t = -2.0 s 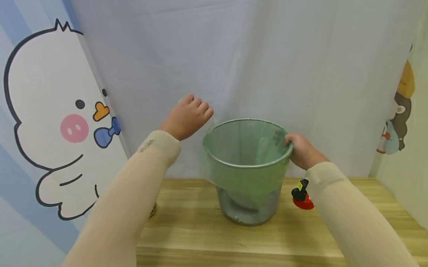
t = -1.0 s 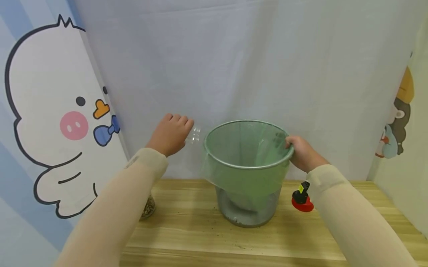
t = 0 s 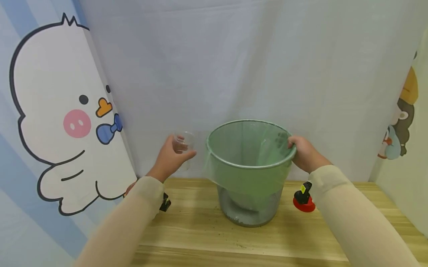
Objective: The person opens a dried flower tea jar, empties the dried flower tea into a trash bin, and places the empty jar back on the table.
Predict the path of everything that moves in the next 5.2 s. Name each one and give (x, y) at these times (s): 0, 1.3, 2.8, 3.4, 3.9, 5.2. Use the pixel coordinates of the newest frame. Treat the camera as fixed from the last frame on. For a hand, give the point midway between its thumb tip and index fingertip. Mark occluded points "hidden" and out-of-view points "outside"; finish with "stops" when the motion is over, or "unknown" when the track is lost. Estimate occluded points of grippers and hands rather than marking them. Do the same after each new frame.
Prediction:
small empty clear jar: (182, 151) (186, 183) (189, 193) stops
left hand: (190, 144) (192, 173) (192, 183) (190, 182) (185, 177) (139, 176)

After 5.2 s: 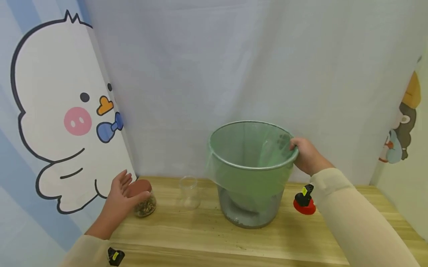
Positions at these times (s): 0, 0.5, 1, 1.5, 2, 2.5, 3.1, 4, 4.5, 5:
left hand: (139, 175) (123, 176) (127, 184) (134, 187) (137, 190) (139, 190) (146, 188) unknown

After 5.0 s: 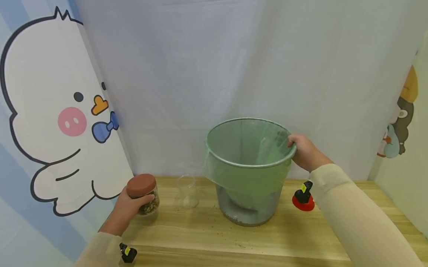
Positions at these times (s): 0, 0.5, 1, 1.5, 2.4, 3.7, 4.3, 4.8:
clear jar of dried flower tea: (146, 201) (156, 202) (169, 209) (185, 216) (208, 228) (229, 224) stops
brown jar lid: (141, 185) (155, 186) (168, 194) (186, 205) (215, 220) (240, 218) (243, 222) (245, 220)
left hand: (148, 183) (162, 182) (175, 192) (190, 202) (217, 216) (239, 217) (237, 214) (236, 213)
right hand: (277, 141) (277, 141) (274, 140) (272, 137) (276, 132) (268, 180) (238, 206) (237, 206)

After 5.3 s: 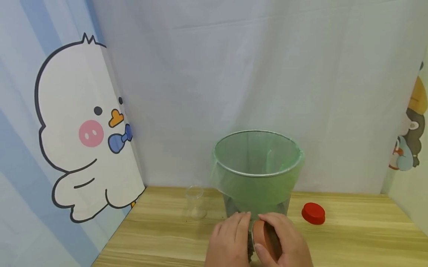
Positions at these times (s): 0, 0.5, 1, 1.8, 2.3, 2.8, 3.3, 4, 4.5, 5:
clear jar of dried flower tea: (247, 242) (249, 250) (246, 250) (249, 248) (248, 245) (246, 244) (247, 248) stops
brown jar lid: (266, 240) (268, 247) (264, 248) (264, 242) (262, 238) (261, 240) (264, 244) (266, 244) (270, 248) (280, 249)
left hand: (247, 217) (259, 231) (258, 234) (257, 234) (252, 232) (252, 233) (256, 238) stops
right hand: (252, 222) (253, 235) (246, 238) (258, 214) (249, 220) (245, 230) (255, 249) (250, 221) (249, 239) (261, 243)

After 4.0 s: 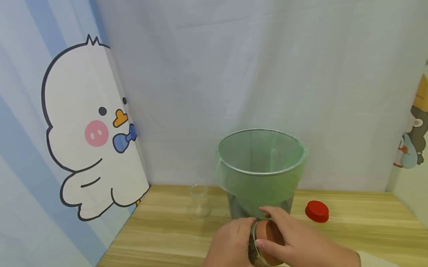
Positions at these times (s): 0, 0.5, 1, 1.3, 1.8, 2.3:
clear jar of dried flower tea: (253, 245) (255, 248) (255, 245) (252, 239) (238, 227) (229, 219)
brown jar lid: (270, 241) (274, 245) (284, 245) (290, 247) (307, 228) (328, 203)
left hand: (259, 234) (262, 235) (259, 235) (254, 229) (239, 220) (231, 214)
right hand: (254, 219) (254, 237) (265, 240) (272, 241) (287, 219) (308, 197)

